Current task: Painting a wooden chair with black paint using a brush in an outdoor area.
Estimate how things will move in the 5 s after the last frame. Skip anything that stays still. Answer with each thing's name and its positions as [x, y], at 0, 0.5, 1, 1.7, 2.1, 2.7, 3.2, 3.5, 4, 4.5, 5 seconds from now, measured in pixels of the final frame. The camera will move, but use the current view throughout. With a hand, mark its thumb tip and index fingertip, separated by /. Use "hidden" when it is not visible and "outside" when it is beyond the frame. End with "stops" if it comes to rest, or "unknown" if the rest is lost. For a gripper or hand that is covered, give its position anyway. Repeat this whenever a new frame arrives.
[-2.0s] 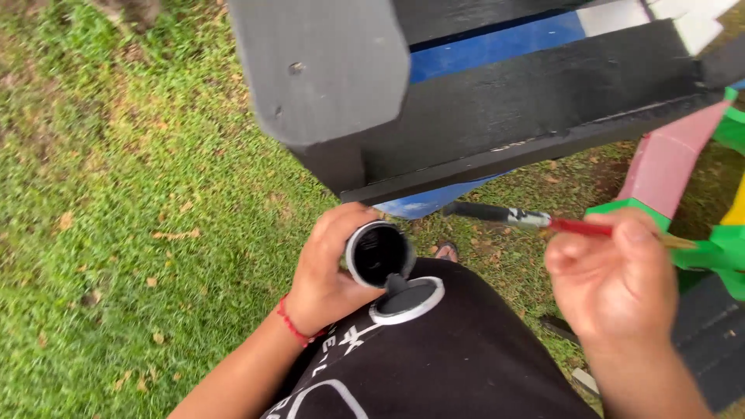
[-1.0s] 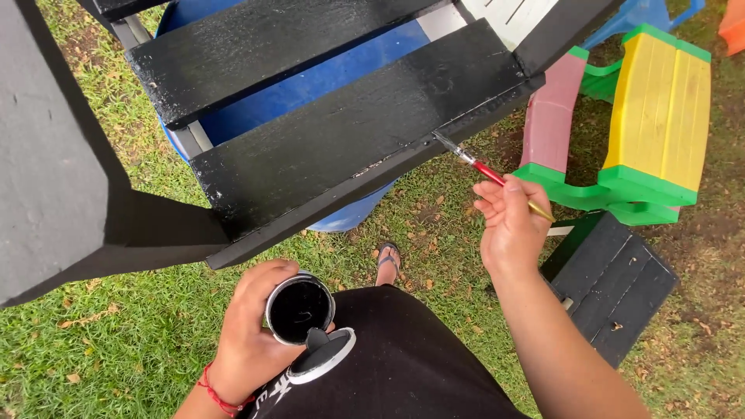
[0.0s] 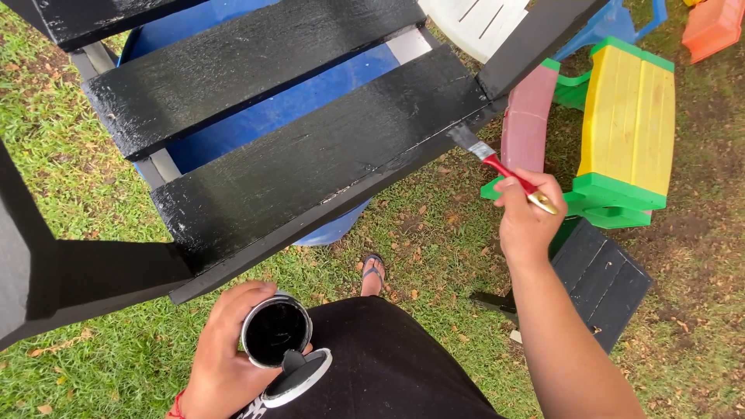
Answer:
red-handled paintbrush: [501, 169] [496, 158] [536, 141] [555, 130] [552, 124] [467, 184] [416, 202] [395, 226] [372, 238] [311, 253] [282, 270]
small can of black paint with attached lid: [276, 332] [298, 316] [329, 300] [389, 268] [419, 261] [371, 308] outside outside outside outside outside
left hand: [306, 357]/[274, 291] [332, 338]/[301, 273] [365, 323]/[333, 255] [422, 290]/[387, 230] [451, 283]/[411, 222] [405, 326]/[366, 261] outside/[173, 374] outside/[146, 399] outside/[123, 404] outside/[86, 404] outside/[83, 397]
right hand: [507, 181]/[511, 174] [498, 170]/[503, 163] [533, 151]/[541, 146] [555, 140]/[560, 134] [548, 137]/[554, 131] [470, 200]/[472, 189] [419, 214]/[417, 209] [393, 231]/[391, 230] [374, 245]/[370, 246] [326, 259]/[317, 257] [287, 274]/[277, 276]

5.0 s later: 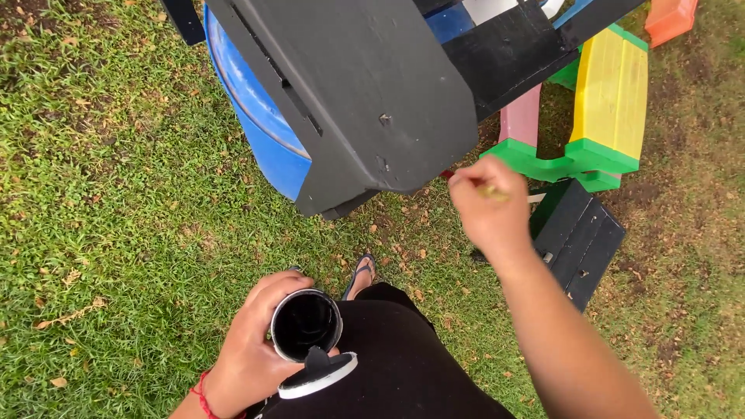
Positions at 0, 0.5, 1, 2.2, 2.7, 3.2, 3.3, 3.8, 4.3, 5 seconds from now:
red-handled paintbrush: [459, 178] [453, 182] [435, 202] [414, 205] [370, 239] [538, 131] [528, 101] [520, 82] [530, 68] [531, 86]
small can of black paint with attached lid: [306, 325] [305, 334] [292, 339] [273, 330] [269, 329] [272, 332] [274, 328] [264, 323] [271, 316] [278, 325]
left hand: [335, 358]/[309, 284] [333, 369]/[310, 295] [323, 373]/[296, 299] [305, 362]/[275, 291] [301, 358]/[268, 287] [298, 356]/[274, 290] [300, 354]/[276, 288] [289, 345]/[263, 280] [297, 342]/[274, 277] [304, 352]/[281, 289]
right hand: [460, 182]/[455, 183] [460, 186]/[455, 189] [451, 207]/[444, 216] [425, 204]/[422, 212] [379, 238]/[383, 251] [536, 128]/[537, 129] [526, 101]/[542, 108] [505, 90]/[504, 92] [541, 65]/[554, 67] [539, 82]/[538, 89]

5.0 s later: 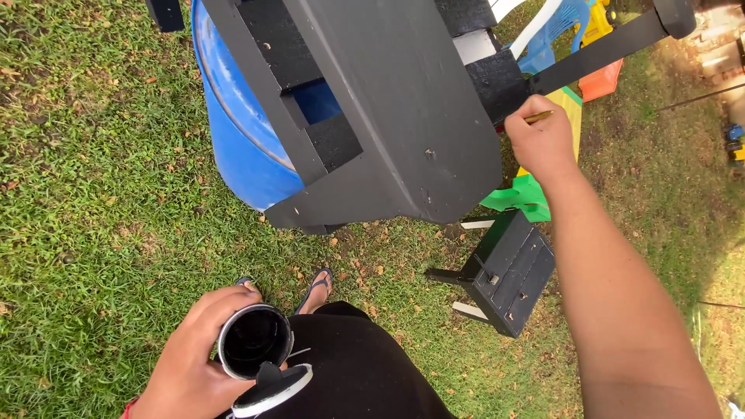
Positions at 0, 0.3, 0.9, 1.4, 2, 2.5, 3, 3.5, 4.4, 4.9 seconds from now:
red-handled paintbrush: [510, 126] [519, 144] [456, 215] [440, 222] [486, 171] [379, 245] [428, 225] [459, 228] [392, 269] [393, 287]
small can of black paint with attached lid: [255, 341] [254, 346] [264, 348] [271, 347] [260, 351] [257, 345] [260, 340] [257, 338] [275, 341] [292, 347]
left hand: [281, 371]/[260, 302] [281, 376]/[258, 305] [290, 378]/[268, 304] [297, 379]/[275, 303] [286, 381]/[265, 307] [284, 377]/[260, 302] [285, 374]/[266, 297] [284, 371]/[262, 296] [299, 372]/[283, 298] [308, 378]/[305, 298]
right hand: [516, 123]/[516, 129] [500, 138]/[507, 154] [463, 213]/[452, 220] [445, 221]/[441, 227] [499, 169]/[491, 173] [389, 237]/[391, 251] [438, 227]/[436, 238] [460, 226]/[452, 235] [407, 269]/[404, 273] [394, 283]/[389, 291]

